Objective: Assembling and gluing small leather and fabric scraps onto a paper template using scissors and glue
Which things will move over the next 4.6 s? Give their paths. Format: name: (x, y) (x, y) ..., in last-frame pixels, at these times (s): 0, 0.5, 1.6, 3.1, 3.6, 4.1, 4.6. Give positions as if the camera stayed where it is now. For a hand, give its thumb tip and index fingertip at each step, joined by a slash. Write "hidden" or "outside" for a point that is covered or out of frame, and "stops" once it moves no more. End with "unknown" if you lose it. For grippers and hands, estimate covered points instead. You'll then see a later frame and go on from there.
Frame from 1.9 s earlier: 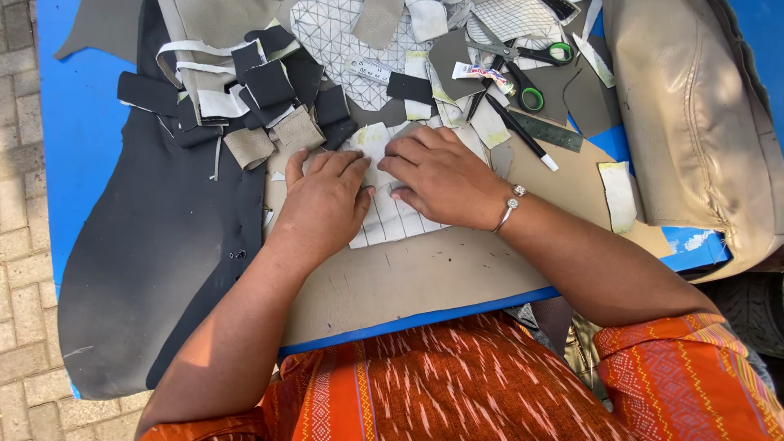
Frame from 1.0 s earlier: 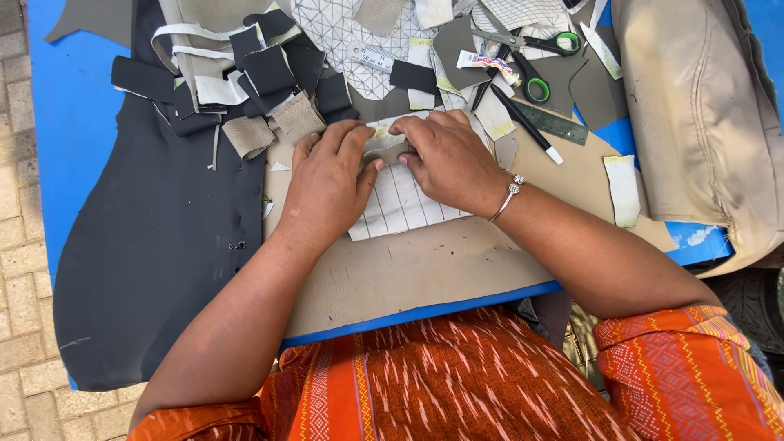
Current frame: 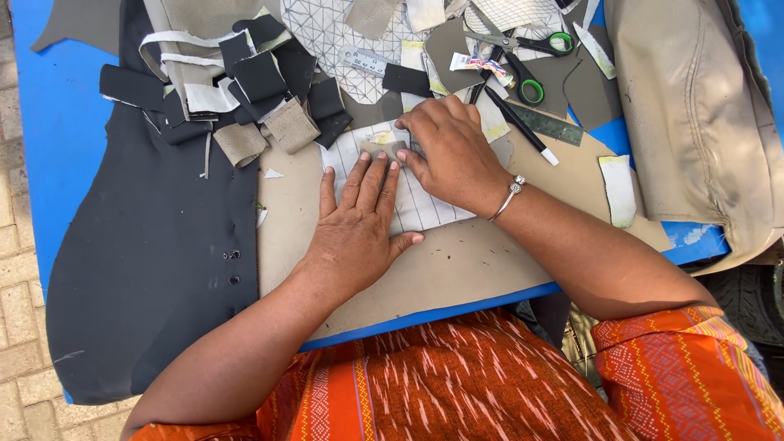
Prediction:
small grey-beige leather strip: (383, 146) (385, 143) (389, 140) (337, 46) stops
black leather strip: hidden hidden hidden (422, 108) (413, 147) stops
white lined template: (402, 178) (402, 178) (402, 178) (413, 178) (419, 182) stops
left hand: (424, 237)/(393, 168) (431, 235)/(394, 166) (421, 202)/(393, 155) (378, 192)/(380, 176) (401, 200)/(404, 177) (423, 214)/(417, 161) (431, 208)/(416, 161)
right hand: (402, 152)/(400, 127) (406, 151)/(405, 130) (428, 150)/(406, 151) (430, 123)/(421, 119) (428, 145)/(417, 123) (443, 141)/(440, 127) (444, 146)/(426, 138)

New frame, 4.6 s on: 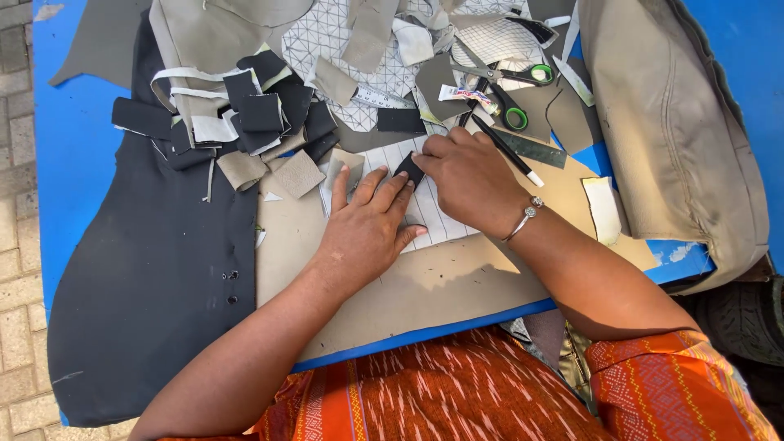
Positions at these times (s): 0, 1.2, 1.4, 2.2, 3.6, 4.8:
black leather strip: (409, 170) (409, 181) (411, 187) hidden (339, 138) (339, 138)
black leather strip: (399, 120) (399, 120) (400, 110) (380, 157) (401, 173) (302, 96)
left hand: (424, 229)/(409, 186) (401, 198)/(399, 187) (402, 195)/(401, 188) (372, 140)/(370, 127) (396, 166)/(398, 178) (400, 176)/(389, 121)
right hand: (435, 171)/(419, 164) (416, 122)/(419, 121) (416, 113)/(416, 109) (409, 174)/(388, 146) (407, 153)/(402, 157) (430, 140)/(436, 146)

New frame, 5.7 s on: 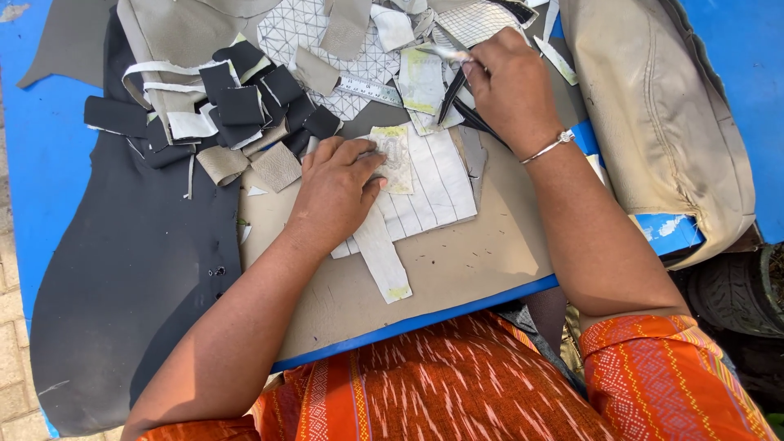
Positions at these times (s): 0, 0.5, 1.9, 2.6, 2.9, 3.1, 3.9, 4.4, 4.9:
glue tube: (451, 55) (402, 129) (450, 89) (439, 99) (441, 95) (421, 118) (390, 135) (392, 138) (398, 138)
long beige strip with white backing: (381, 251) (381, 251) (392, 203) (401, 219) (402, 220) (387, 193) (396, 192) stops
grey strip with glue-stained white backing: (392, 159) (396, 164) (418, 98) (400, 107) (401, 129) (397, 132) (414, 79) stops
left hand: (381, 185)/(381, 157) (394, 192)/(385, 165) (384, 191)/(374, 150) (428, 204)/(418, 149) (418, 203)/(406, 155) (416, 211)/(385, 163) (418, 229)/(401, 188) stops
right hand: (469, 65)/(470, 61) (409, 131)/(393, 120) (449, 90)/(449, 75) (428, 89)/(430, 87) (432, 85)/(434, 82) (412, 110)/(413, 110) (403, 138)/(381, 124) (394, 130)/(381, 128) (408, 130)/(392, 126)

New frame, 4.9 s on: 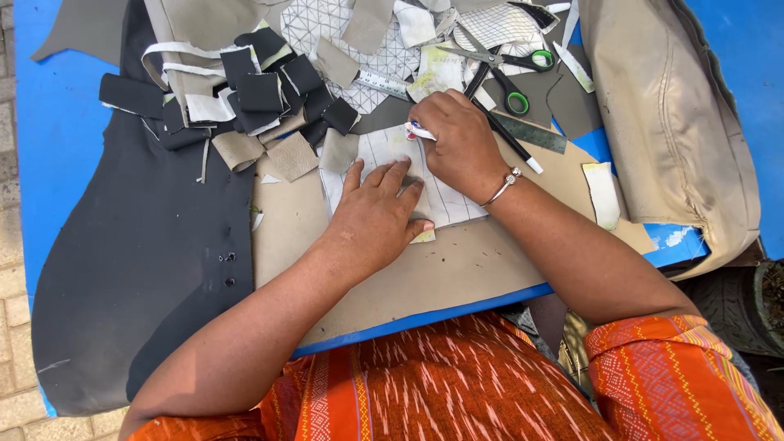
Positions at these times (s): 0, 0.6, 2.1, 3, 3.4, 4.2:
glue tube: (421, 131) (410, 129) (543, 128) stops
long beige strip with white backing: (412, 186) (412, 186) (410, 185) (378, 145) (385, 151) (393, 139)
left hand: (428, 221)/(419, 187) (431, 222)/(419, 186) (400, 187)/(379, 120) (367, 127)/(365, 113) (373, 130)/(371, 117) (373, 134)/(386, 131)
right hand: (426, 125)/(412, 120) (410, 125)/(399, 117) (413, 140)/(411, 138) (403, 156)/(391, 153) (403, 159)/(391, 161) (407, 142)/(422, 150)

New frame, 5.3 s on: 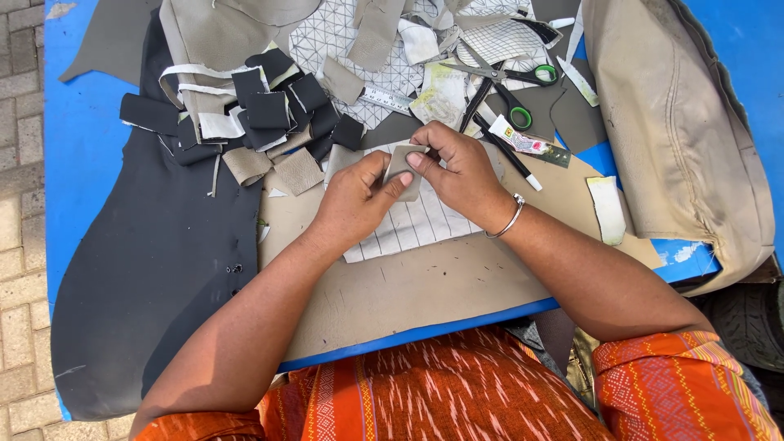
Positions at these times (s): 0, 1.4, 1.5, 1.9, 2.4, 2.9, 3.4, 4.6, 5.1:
long beige strip with white backing: (405, 170) (306, 119) stops
grey strip with glue-stained white backing: (440, 96) (437, 95) (436, 95) (435, 100) (418, 122) (373, 154) (397, 153) (368, 140) (320, 121)
left hand: (403, 177)/(399, 177) (400, 180)/(403, 155) (400, 180)/(403, 155) (401, 180)/(403, 155) (400, 173)/(392, 142) (360, 136)/(367, 129) (396, 163)/(398, 147) (356, 136)/(357, 123) (402, 184)/(409, 162)
right hand: (411, 152)/(414, 150) (440, 127)/(450, 123) (442, 123)/(449, 122) (427, 127)/(446, 101) (417, 138)/(425, 121) (408, 178)/(386, 157) (401, 155)/(402, 125) (428, 131)/(424, 126) (440, 123)/(442, 108)

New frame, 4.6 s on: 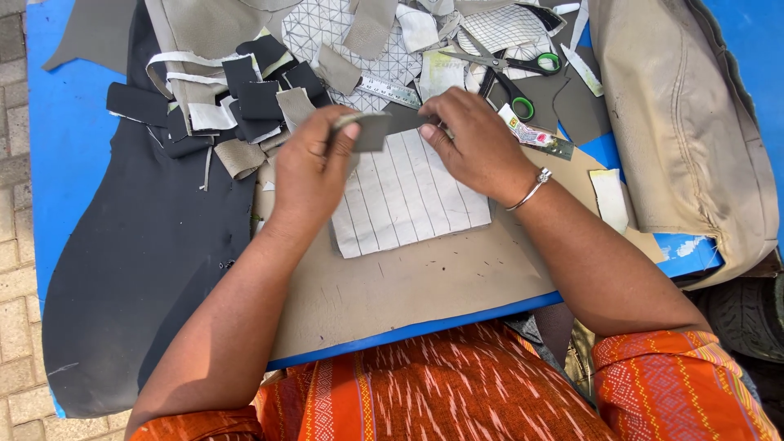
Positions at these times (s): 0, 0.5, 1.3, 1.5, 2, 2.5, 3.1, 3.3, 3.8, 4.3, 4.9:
grey strip with glue-stained white backing: (365, 131) (316, 112) stops
black strip with white backing: (441, 74) (439, 81) (410, 156) (417, 152) (427, 151) (418, 148) (420, 149) (419, 149) (413, 153) (411, 153) (298, 92)
grey scrap with lined white backing: hidden hidden (444, 94) (444, 94) (444, 94) (444, 94) (444, 94) (444, 94) (444, 94) (444, 94) (408, 121)
left hand: (353, 127)/(354, 113) (401, 177)/(408, 154) (390, 161)/(391, 155) (406, 174)/(405, 158) (421, 208)/(422, 163) (438, 213)/(423, 163) (431, 207)/(421, 163) (418, 194)/(420, 164) (400, 176)/(407, 171) (395, 168)/(402, 162) (395, 153)/(371, 125)
right hand: (428, 122)/(424, 117) (440, 113)/(442, 97) (431, 170)/(416, 140) (434, 157)/(426, 138) (446, 148)/(441, 130) (433, 152)/(417, 147) (448, 150)/(432, 152) (448, 151)/(432, 156) (437, 166)/(424, 169) (448, 143)/(433, 144) (427, 139)/(425, 136)

